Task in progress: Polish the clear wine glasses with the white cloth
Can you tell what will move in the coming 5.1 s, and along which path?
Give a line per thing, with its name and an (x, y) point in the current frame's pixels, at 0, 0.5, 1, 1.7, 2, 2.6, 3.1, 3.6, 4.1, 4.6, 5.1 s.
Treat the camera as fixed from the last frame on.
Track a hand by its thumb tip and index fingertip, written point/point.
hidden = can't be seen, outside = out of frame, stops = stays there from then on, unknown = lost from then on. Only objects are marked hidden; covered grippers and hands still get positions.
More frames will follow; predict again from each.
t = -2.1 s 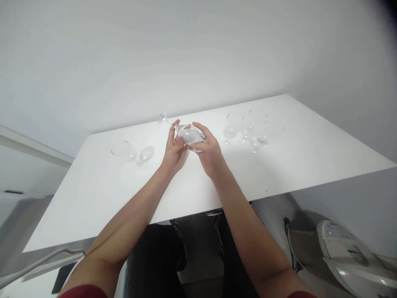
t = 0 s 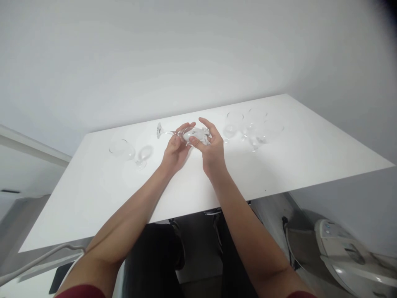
white cloth: (199, 137) (194, 135) (181, 143) (189, 136) (195, 134) (201, 135) (190, 134) (196, 134) stops
clear wine glass: (184, 135) (181, 135) (174, 135) (182, 132) (184, 129) (185, 132) (178, 129) stops
left hand: (180, 135)/(189, 125) (177, 133)/(180, 123) (165, 129)/(174, 126) (180, 132)/(186, 127) (181, 133)/(183, 123) (191, 140)/(186, 125) (179, 136)/(181, 122) (181, 140)/(179, 124) (181, 137)/(181, 122) (183, 139)/(180, 124) (184, 138)/(181, 123)
right hand: (191, 136)/(199, 120) (186, 138)/(198, 117) (179, 150)/(180, 117) (188, 142)/(188, 120) (194, 134)/(197, 119) (201, 136)/(201, 125) (190, 141)/(187, 121) (195, 138)/(193, 123) (193, 137)/(193, 124) (195, 136)/(201, 127) (196, 137)/(199, 125)

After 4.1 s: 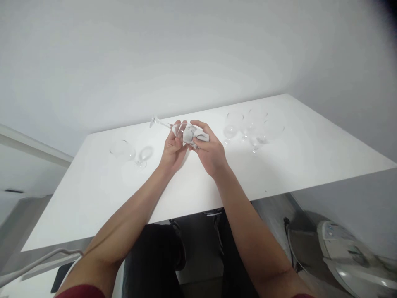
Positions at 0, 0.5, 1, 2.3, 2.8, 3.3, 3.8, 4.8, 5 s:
white cloth: (195, 135) (196, 135) (197, 135) (196, 141) (196, 142) (195, 144) (194, 144) (200, 141) (212, 126)
clear wine glass: (177, 131) (178, 131) (178, 132) (177, 139) (178, 139) (179, 140) (177, 139) (175, 134) (178, 136)
left hand: (180, 138)/(181, 123) (183, 140)/(179, 124) (183, 139)/(180, 124) (179, 146)/(181, 131) (170, 138)/(182, 128) (165, 137)/(181, 129) (164, 136)/(176, 125) (166, 132)/(177, 122) (168, 130)/(181, 123)
right hand: (193, 138)/(192, 124) (194, 137)/(201, 128) (195, 137)/(198, 126) (198, 135)/(196, 132) (198, 136)/(196, 135) (199, 136)/(193, 132) (201, 136)/(192, 133) (204, 134)/(206, 132) (215, 127)/(215, 130)

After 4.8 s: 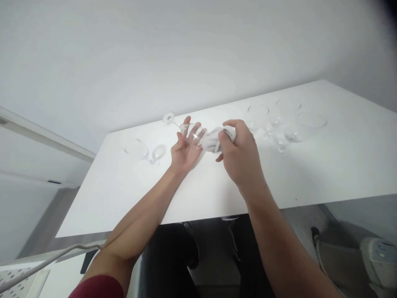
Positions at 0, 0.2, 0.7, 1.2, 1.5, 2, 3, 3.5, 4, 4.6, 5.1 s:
white cloth: (217, 139) (234, 122) (205, 134) (214, 136) (215, 143) (199, 167) (212, 158) (205, 158) (206, 156) (200, 152) (220, 132)
clear wine glass: (189, 132) (192, 135) (191, 133) (204, 134) (207, 139) (194, 153) (204, 150) (200, 150) (198, 147) (195, 147) (214, 148)
left hand: (179, 130)/(190, 119) (181, 128)/(195, 120) (196, 141)/(197, 128) (206, 142)/(210, 137) (185, 134)/(190, 122) (184, 129)/(189, 128) (201, 139)/(199, 146) (196, 131)/(197, 141) (188, 127)/(195, 135) (186, 129)/(202, 134) (207, 148)/(221, 145)
right hand: (222, 131)/(223, 129) (237, 122)/(237, 126) (202, 147)/(196, 123) (208, 150)/(207, 131) (214, 157)/(214, 146) (196, 165)/(194, 161) (203, 157)/(202, 154) (197, 140)/(200, 153) (199, 145)/(196, 145) (192, 144)/(191, 145) (225, 122)/(221, 122)

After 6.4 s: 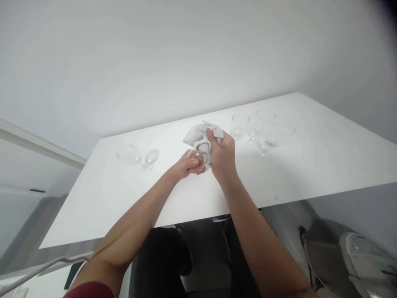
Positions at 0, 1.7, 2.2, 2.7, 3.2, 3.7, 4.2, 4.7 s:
white cloth: (202, 139) (210, 144) (218, 142) (200, 143) (199, 141) (202, 141) (208, 135) (189, 140)
clear wine glass: (198, 155) (195, 156) (195, 156) (196, 157) (197, 159) (198, 160) (200, 160) (190, 155)
left hand: (198, 161)/(196, 167) (196, 163)/(198, 163) (189, 161)/(199, 164) unknown
right hand: (208, 128)/(205, 136) (221, 124)/(208, 125) (237, 122)/(207, 117) (209, 140)/(204, 130) (206, 139)/(205, 121) (207, 142)/(191, 138) (221, 138)/(214, 119) (195, 135)/(191, 130)

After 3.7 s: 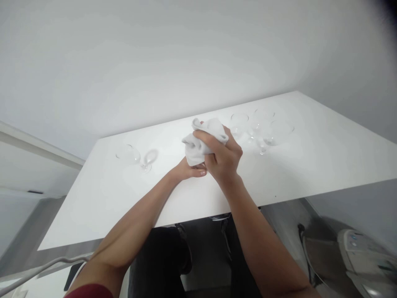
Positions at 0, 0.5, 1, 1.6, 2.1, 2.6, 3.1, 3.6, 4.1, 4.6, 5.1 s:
white cloth: (202, 141) (208, 135) (189, 140) (198, 144) (215, 160) (215, 170) (227, 171) (245, 170) (251, 175) (238, 194) (241, 191)
clear wine glass: (198, 160) (200, 160) (190, 155) (178, 137) (197, 157) (196, 154) (217, 142) (238, 141) (241, 140) (250, 141) (250, 141)
left hand: (208, 175)/(210, 163) (204, 167)/(202, 167) (197, 158)/(195, 158) (173, 136)/(187, 145) (187, 146)/(202, 168) (174, 140)/(200, 174) (188, 140)/(207, 171) (197, 146)/(209, 175) (199, 147)/(209, 174) (200, 150)/(208, 176) (201, 152)/(206, 178)
right hand: (207, 142)/(191, 137) (221, 138)/(214, 118) (194, 134)/(191, 130) (206, 148)/(196, 132) (212, 150)/(199, 139) (210, 153)/(205, 153) (220, 156)/(223, 159) (236, 157)/(238, 157) (243, 161)/(247, 161) (229, 179)/(227, 178) (234, 175)/(233, 173)

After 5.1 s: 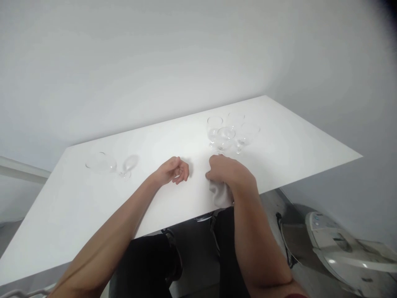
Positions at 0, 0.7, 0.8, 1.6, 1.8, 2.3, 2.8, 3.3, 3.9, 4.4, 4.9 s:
white cloth: (220, 191) (189, 212) (173, 211) (135, 204) (134, 204) (158, 163) (171, 168) (168, 148) (156, 154) (159, 150) (154, 151)
clear wine glass: (104, 164) (104, 164) (104, 164) (104, 164) (106, 166) (156, 129) (156, 144) (157, 144) (154, 143) stops
left hand: (179, 157)/(186, 181) (167, 140)/(175, 160) (161, 138)/(170, 157) (164, 141)/(170, 139) (163, 141)/(169, 140) (149, 141)/(158, 134) (142, 139)/(152, 140) (145, 138)/(152, 139) (140, 137)/(152, 136) (137, 138)/(150, 135) (140, 139)/(147, 137)
right hand: (213, 176)/(212, 175) (171, 187)/(174, 193) (158, 188)/(161, 190) (119, 185)/(98, 162) (118, 183)/(106, 169) (159, 144)/(157, 140) (170, 155)/(171, 147) (176, 143)/(172, 143) (160, 154)/(155, 150) (166, 156)/(158, 142) (161, 157)/(150, 142)

